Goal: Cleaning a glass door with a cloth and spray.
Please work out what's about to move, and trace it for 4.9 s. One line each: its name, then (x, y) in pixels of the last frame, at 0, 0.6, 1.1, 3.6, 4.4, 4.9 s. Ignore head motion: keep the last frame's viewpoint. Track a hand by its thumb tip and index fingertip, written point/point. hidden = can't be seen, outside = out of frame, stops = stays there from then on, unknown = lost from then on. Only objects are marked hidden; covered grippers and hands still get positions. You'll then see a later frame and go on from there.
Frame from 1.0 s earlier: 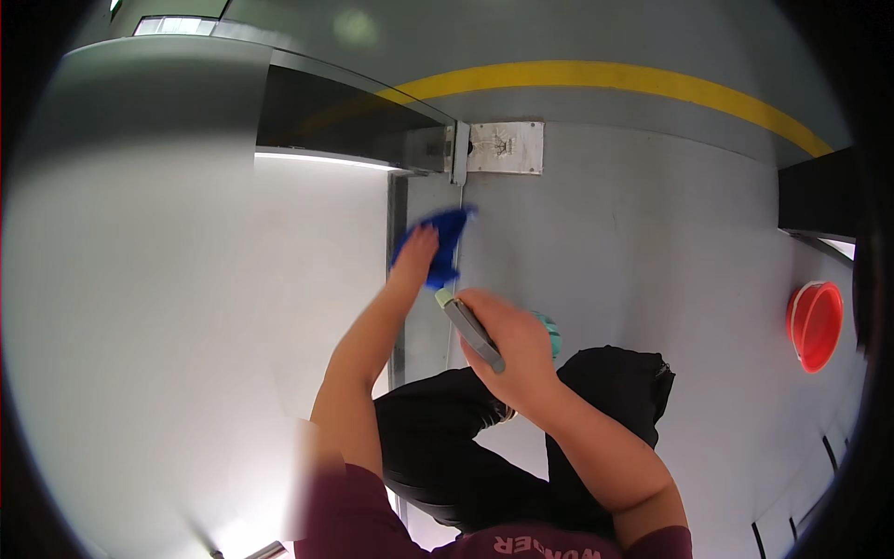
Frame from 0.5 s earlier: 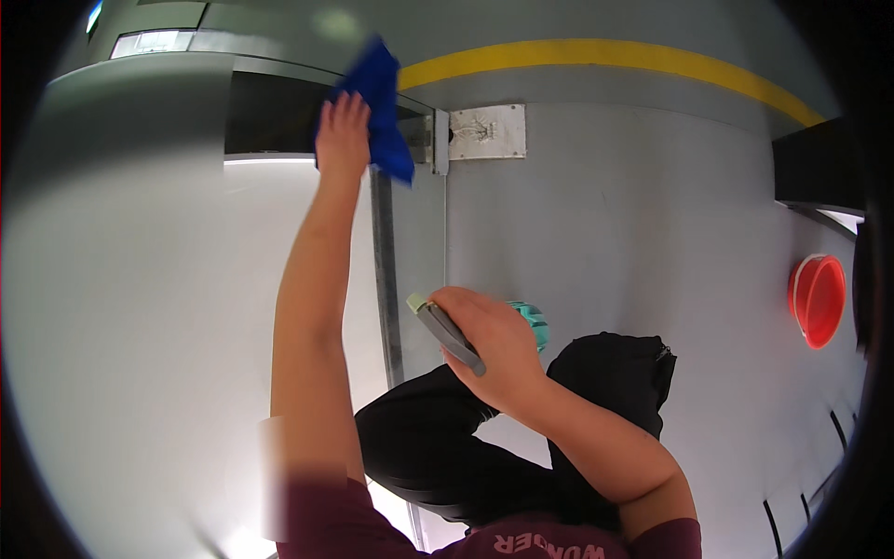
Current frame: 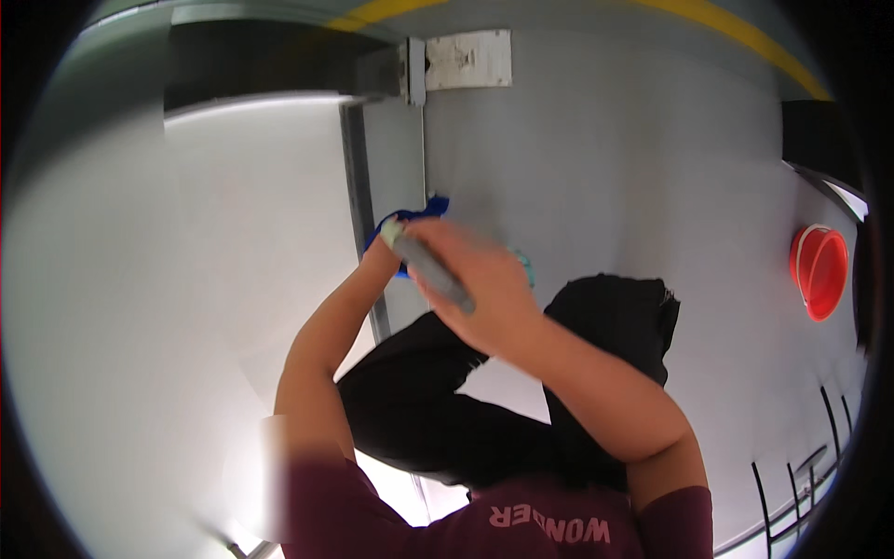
blue cleaning cloth: (412, 217) (410, 189) (434, 319) (401, 284) (317, 234) (396, 350)
teal spray bottle with grey handle: (461, 271) (498, 248) (516, 246) (501, 247) (503, 249) (487, 271)
left hand: (397, 245)/(404, 233) (399, 199)/(400, 171) (416, 330)/(423, 316) (373, 326)/(379, 301) (302, 282)/(301, 245) (372, 360)/(383, 334)
right hand: (427, 274)/(423, 227) (458, 229)/(464, 201) (479, 229)/(479, 189) (491, 239)/(489, 219) (483, 246)/(480, 214) (471, 264)/(464, 242)

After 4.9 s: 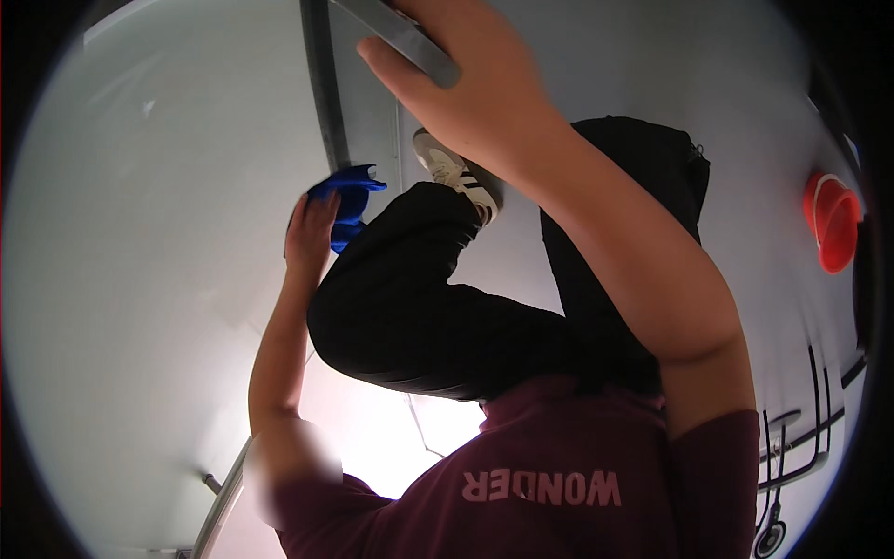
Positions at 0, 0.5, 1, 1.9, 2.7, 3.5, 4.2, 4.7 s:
blue cleaning cloth: (345, 203) (250, 14) (364, 199) (318, 220) (245, 272) (343, 166) (377, 182) (352, 168)
teal spray bottle with grey handle: (416, 46) (473, 26) (456, 29) (423, 36) (345, 142) (405, 169) (400, 216) (410, 210)
left hand: (318, 217)/(329, 185) (230, 47)/(232, 14) (343, 234)/(348, 208) (306, 258)/(304, 231) (243, 308)/(220, 296) (336, 202)/(326, 171) (326, 184)/(344, 172) (313, 173)/(326, 160)
right hand: (391, 34)/(384, 14) (439, 18)/outside (424, 23)/outside (392, 34)/outside (325, 144)/(314, 102) (349, 159)/(360, 108) (352, 197)/(353, 153) (362, 188)/(365, 140)

